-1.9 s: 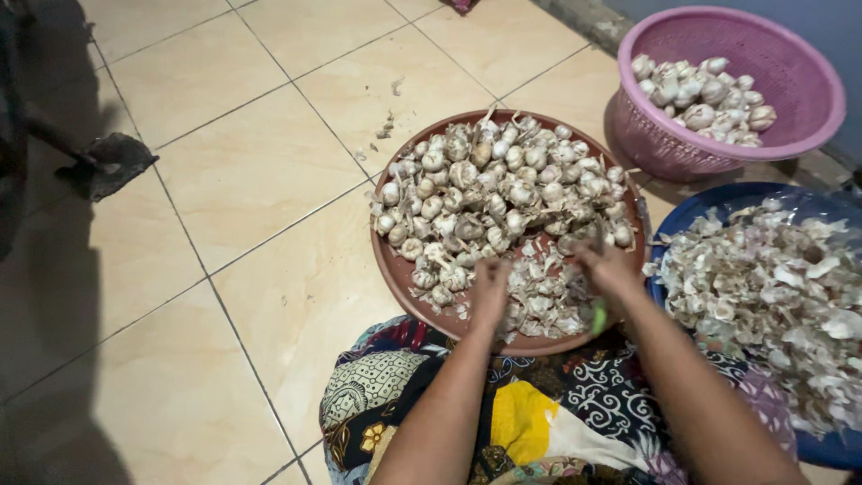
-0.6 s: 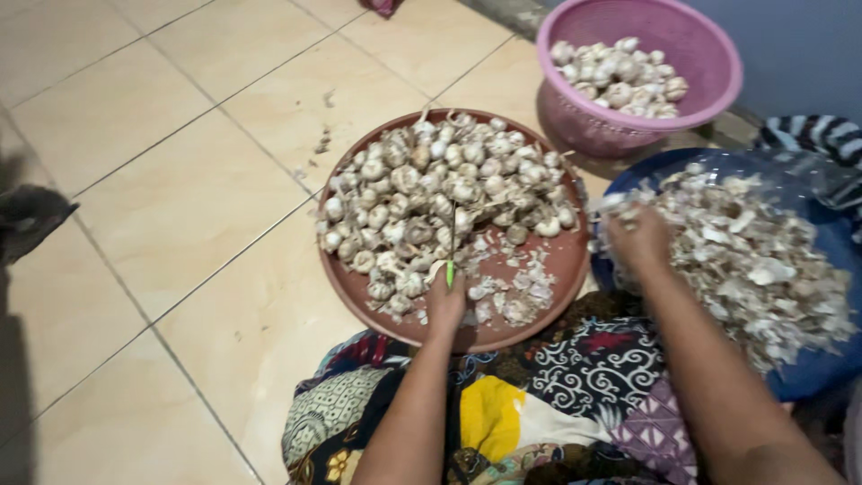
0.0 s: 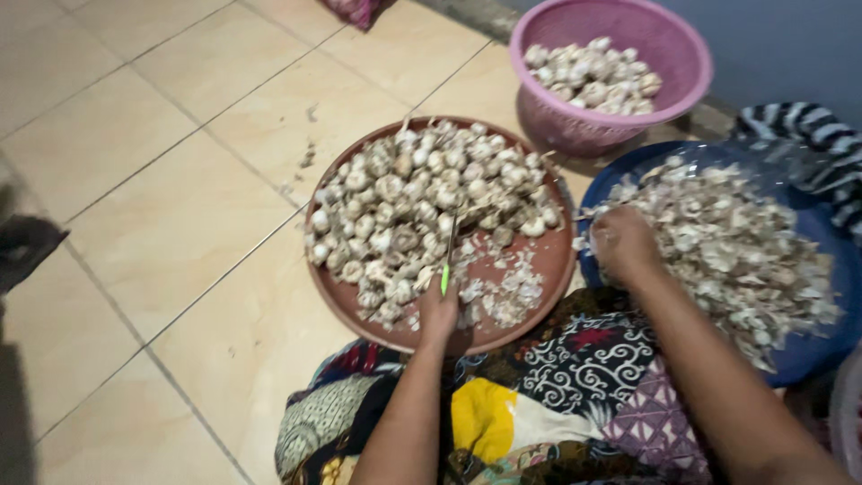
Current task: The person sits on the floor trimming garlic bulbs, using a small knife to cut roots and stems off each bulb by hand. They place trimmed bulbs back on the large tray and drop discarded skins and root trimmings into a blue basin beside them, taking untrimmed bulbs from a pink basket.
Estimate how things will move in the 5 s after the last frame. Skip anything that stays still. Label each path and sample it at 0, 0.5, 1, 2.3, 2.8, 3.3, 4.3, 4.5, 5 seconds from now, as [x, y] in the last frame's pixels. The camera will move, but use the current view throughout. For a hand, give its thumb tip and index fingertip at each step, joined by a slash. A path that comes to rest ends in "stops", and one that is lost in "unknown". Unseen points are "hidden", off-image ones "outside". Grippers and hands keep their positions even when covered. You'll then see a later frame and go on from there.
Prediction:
small green-handled knife: [448, 256] [450, 258] [421, 256] [445, 248] [440, 249] [459, 249] hidden hidden [501, 283]
handful of garlic skins: [504, 294] [493, 305] [471, 313] [485, 306] [493, 306] [708, 208] hidden hidden hidden
left hand: [454, 282]/[448, 281] [457, 277]/[448, 273] [434, 274]/[430, 278] [456, 268]/[454, 267] [451, 271]/[445, 269] [462, 270]/[461, 272] [511, 295]/[503, 295] [497, 283]/[488, 283] [466, 270]/[459, 258]
right hand: [595, 233]/[596, 230] [491, 287]/[498, 259] [463, 300]/[463, 285] [483, 321]/[470, 291] [494, 315]/[496, 293] [679, 212]/[718, 198] [456, 208]/[462, 183] [462, 196]/[475, 187] [483, 274]/[477, 278]

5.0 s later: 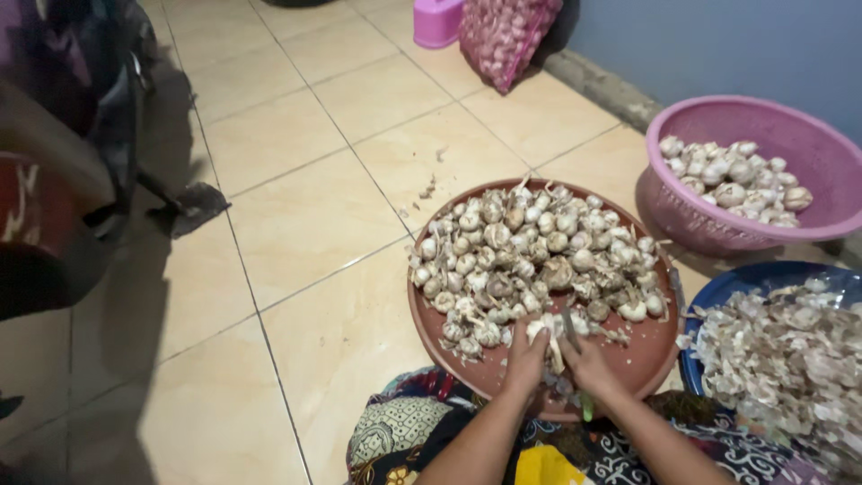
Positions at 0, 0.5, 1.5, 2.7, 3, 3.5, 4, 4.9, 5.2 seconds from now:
small green-handled knife: [575, 353] hidden hidden [586, 336] [575, 347] [585, 345] [577, 353] [580, 344] [593, 352]
white garlic bulb: [541, 333] [552, 359] [548, 348] [550, 347] [547, 357] [551, 355] [539, 350] [554, 360] [555, 345]
left hand: [544, 329]/[539, 315] [542, 329]/[550, 332] [536, 329]/[546, 336] [540, 335]/[546, 334] [540, 331]/[541, 341] [538, 339]/[539, 337] [524, 325]/[540, 331] [548, 338]/[539, 327] [573, 362]/[546, 332]
right hand: [559, 338]/[551, 340] [563, 370]/[558, 343] [565, 350]/[557, 324] [562, 341]/[565, 335] [553, 351]/[556, 336] [559, 340]/[561, 342] [554, 353]/[554, 346] [557, 339]/[558, 340] [575, 329]/[568, 326]

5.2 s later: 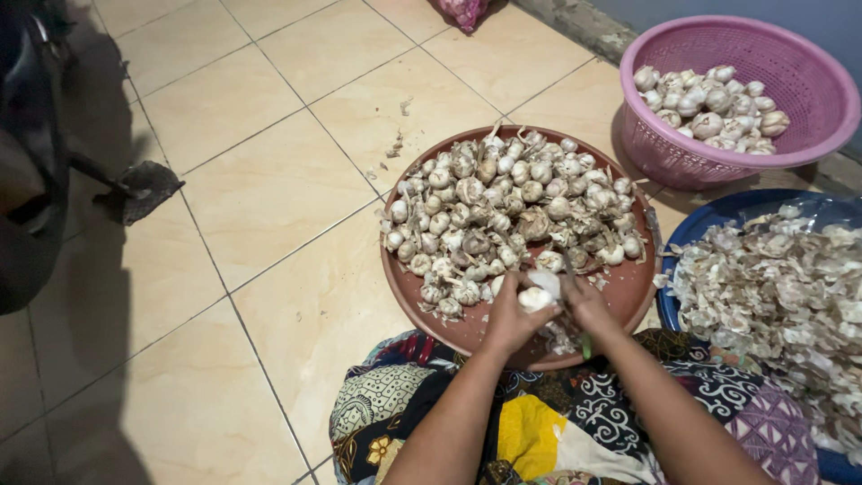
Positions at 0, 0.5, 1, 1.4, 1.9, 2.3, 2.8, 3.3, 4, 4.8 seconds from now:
small green-handled knife: [575, 299] [574, 286] [577, 284] [578, 277] hidden hidden hidden [595, 311] [584, 308] [573, 305]
left hand: [555, 312]/[527, 285] [560, 325]/[539, 294] [558, 316]/[540, 283] [554, 308]/[533, 277] [546, 303]/[519, 274] [546, 300]/[525, 272] [553, 307]/[526, 272] [547, 298]/[530, 266] [524, 279]/[523, 277] [517, 285]/[519, 292]
right hand: [557, 278]/[550, 276] [551, 285]/[549, 287] [556, 279]/[555, 282] [556, 278]/[558, 275] [552, 296]/[542, 279] [560, 298]/[549, 275] [560, 284]/[562, 264] [575, 272]/[569, 261] [552, 299]/[552, 284] [567, 283]/[552, 293]

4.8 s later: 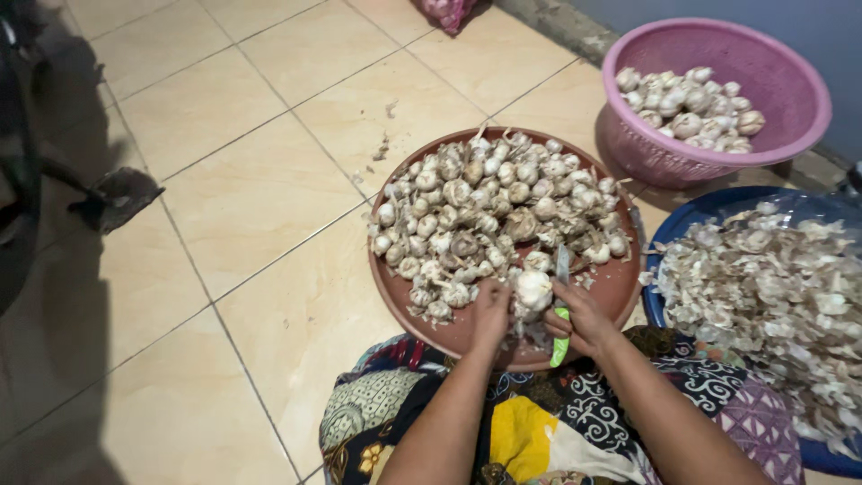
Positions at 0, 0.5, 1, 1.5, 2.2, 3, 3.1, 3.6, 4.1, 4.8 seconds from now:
small green-handled knife: [562, 304] [633, 244] [583, 272] [532, 300] [547, 300] [562, 301] [570, 305] [543, 297] [538, 301] [542, 306]
white garlic bulb: [535, 288] [707, 89] stops
small white garlic bulb: [537, 263] [537, 263] [530, 272] [515, 292] [513, 296] [546, 311] [532, 295] [514, 309] stops
left hand: [506, 286]/[509, 293] [486, 279]/[479, 282] [505, 289]/[496, 286] [522, 300]/[513, 290] [499, 279]/[518, 286] [549, 308]/[538, 300] [529, 291]/[529, 282] [506, 285]/[506, 293] [490, 278]/[498, 284] [505, 282]/[506, 292]
right hand: [556, 283]/[541, 294] [629, 182]/[621, 184] [531, 286]/[533, 253] [532, 317]/[515, 277] [532, 297]/[523, 271] [558, 254]/[539, 276] [557, 259]/[544, 272] [513, 297]/[516, 288] [515, 289]/[515, 294] [516, 300]/[520, 300]

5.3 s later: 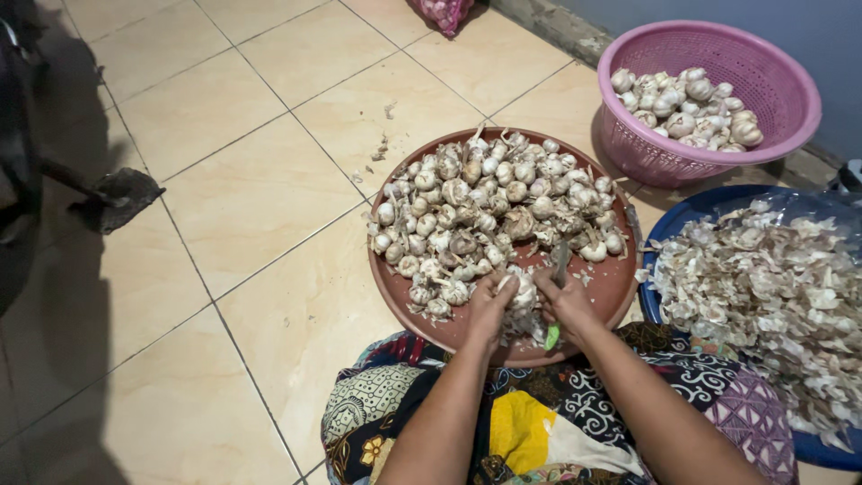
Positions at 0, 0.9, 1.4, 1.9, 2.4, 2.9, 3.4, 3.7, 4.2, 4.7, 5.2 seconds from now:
small green-handled knife: [558, 294] [558, 287] [559, 288] [570, 320] [595, 266] [550, 242] hidden hidden hidden [570, 287] hidden
large brownish garlic bulb: [519, 224] [519, 224] [519, 224] [519, 224] [519, 224] hidden hidden hidden [541, 254] [519, 288] [520, 295]
left hand: [514, 280]/[510, 275] [538, 303]/[520, 285] [539, 309]/[518, 284] [540, 311]/[518, 282] [503, 288]/[489, 282] [529, 307]/[521, 303] [539, 310]/[533, 309] [546, 316]/[539, 311] [526, 284]/[516, 274] [515, 281]/[513, 269] [509, 274]/[510, 263]
right hand: [536, 276]/[535, 282] [534, 275]/[531, 281] [530, 280]/[532, 281] [542, 287]/[536, 286] [564, 236]/[570, 224] [525, 250]/[522, 222] [528, 237]/[541, 221] [509, 232]/[520, 215] [557, 258]/[562, 246] [548, 267]/[549, 269] [533, 295]/[522, 267]

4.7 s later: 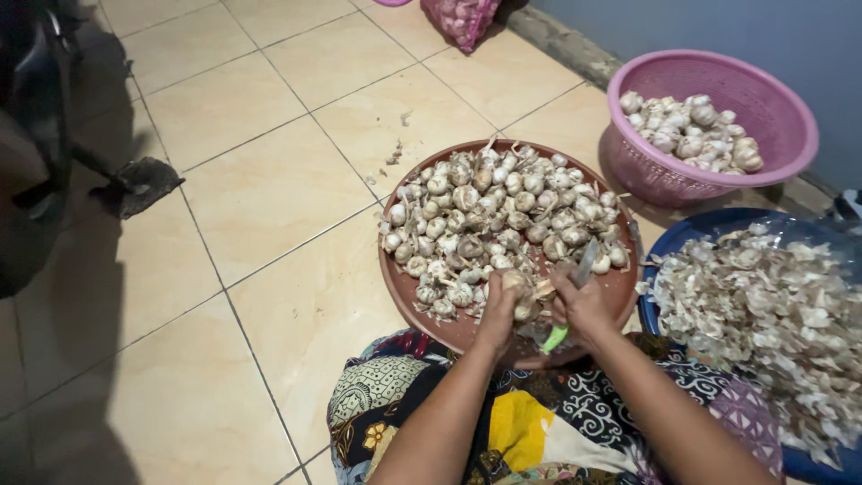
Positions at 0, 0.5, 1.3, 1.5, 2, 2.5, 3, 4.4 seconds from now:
small green-handled knife: [571, 296] hidden hidden hidden [603, 329] hidden hidden hidden
left hand: [518, 288]/[516, 276] [512, 281]/[513, 270] [532, 299]/[511, 275] [535, 301]/[514, 276] [520, 293]/[524, 267] [518, 283]/[520, 283] [528, 292]/[509, 279] [531, 295]/[515, 274]
right hand: [550, 275]/[552, 278] [536, 301]/[527, 272] [540, 278]/[541, 275] [542, 273]/[539, 275] [584, 267]/[570, 278] [715, 264]/[745, 263] [677, 248]/[697, 238] [566, 288]/[561, 262]

